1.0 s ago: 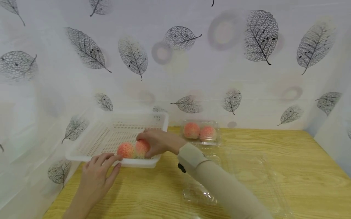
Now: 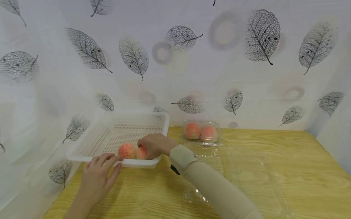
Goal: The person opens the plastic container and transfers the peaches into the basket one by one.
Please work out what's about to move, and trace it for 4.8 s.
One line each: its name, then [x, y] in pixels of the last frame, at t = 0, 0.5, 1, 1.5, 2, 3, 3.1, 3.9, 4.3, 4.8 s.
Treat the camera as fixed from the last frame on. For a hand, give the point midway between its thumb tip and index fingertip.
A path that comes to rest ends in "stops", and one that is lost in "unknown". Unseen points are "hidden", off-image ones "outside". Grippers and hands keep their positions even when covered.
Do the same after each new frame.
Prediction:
right hand: [142, 153] [144, 153] [144, 154] [145, 149] [159, 151] [237, 145] [242, 145] [261, 154] [261, 156] [263, 158]

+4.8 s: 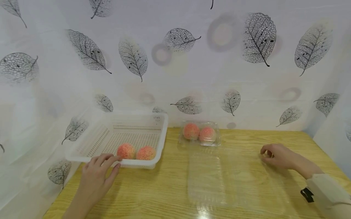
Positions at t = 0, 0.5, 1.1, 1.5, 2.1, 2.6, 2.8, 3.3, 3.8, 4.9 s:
empty clear plastic clamshell container: [235, 178] [249, 178] [263, 176] [267, 170] [267, 167] [267, 166] [267, 166] [267, 165] [266, 162] [272, 150]
right hand: [261, 158] [275, 159] [292, 157] [299, 152] [290, 147] [274, 169] [271, 176] [270, 187] [269, 187] [280, 165]

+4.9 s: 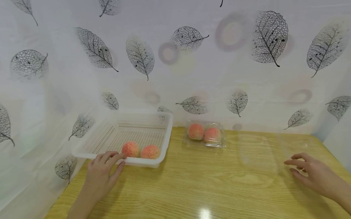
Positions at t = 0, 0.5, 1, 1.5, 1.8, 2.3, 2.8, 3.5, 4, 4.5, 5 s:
clear plastic container with two peaches: [205, 134] [205, 134] [205, 134] [205, 134] [205, 134] [205, 134] [205, 134] [204, 134] [203, 135] [202, 137] [205, 141]
right hand: [288, 169] [291, 168] [294, 168] [292, 161] [277, 155] [251, 142] [229, 138] [219, 139] [216, 142] [215, 143] [218, 149]

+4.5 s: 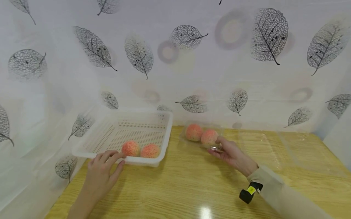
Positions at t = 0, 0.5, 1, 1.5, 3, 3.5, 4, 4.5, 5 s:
clear plastic container with two peaches: [202, 136] [204, 140] [204, 152] [205, 158] [204, 154] [203, 153] [202, 150] stops
right hand: [215, 142] [218, 148] [220, 160] [225, 167] [223, 156] [214, 156] [217, 157] [221, 153] [220, 156]

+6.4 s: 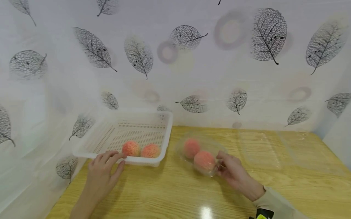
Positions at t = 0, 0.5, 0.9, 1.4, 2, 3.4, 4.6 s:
clear plastic container with two peaches: [199, 155] [203, 162] [204, 163] [203, 163] [203, 163] [203, 160] [202, 158]
left hand: [124, 161] [124, 160] [125, 161] [140, 168] [178, 182] [185, 178] [184, 177]
right hand: [218, 157] [224, 159] [224, 155] [218, 160] [209, 171] [197, 167] [195, 171]

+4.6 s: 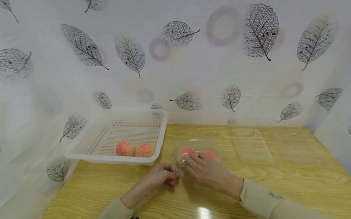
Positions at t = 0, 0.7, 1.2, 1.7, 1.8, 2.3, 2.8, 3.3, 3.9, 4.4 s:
right hand: [190, 169] [191, 169] [190, 169] [191, 169] [191, 169] [188, 169] [188, 169] [190, 168] [208, 166] [218, 167]

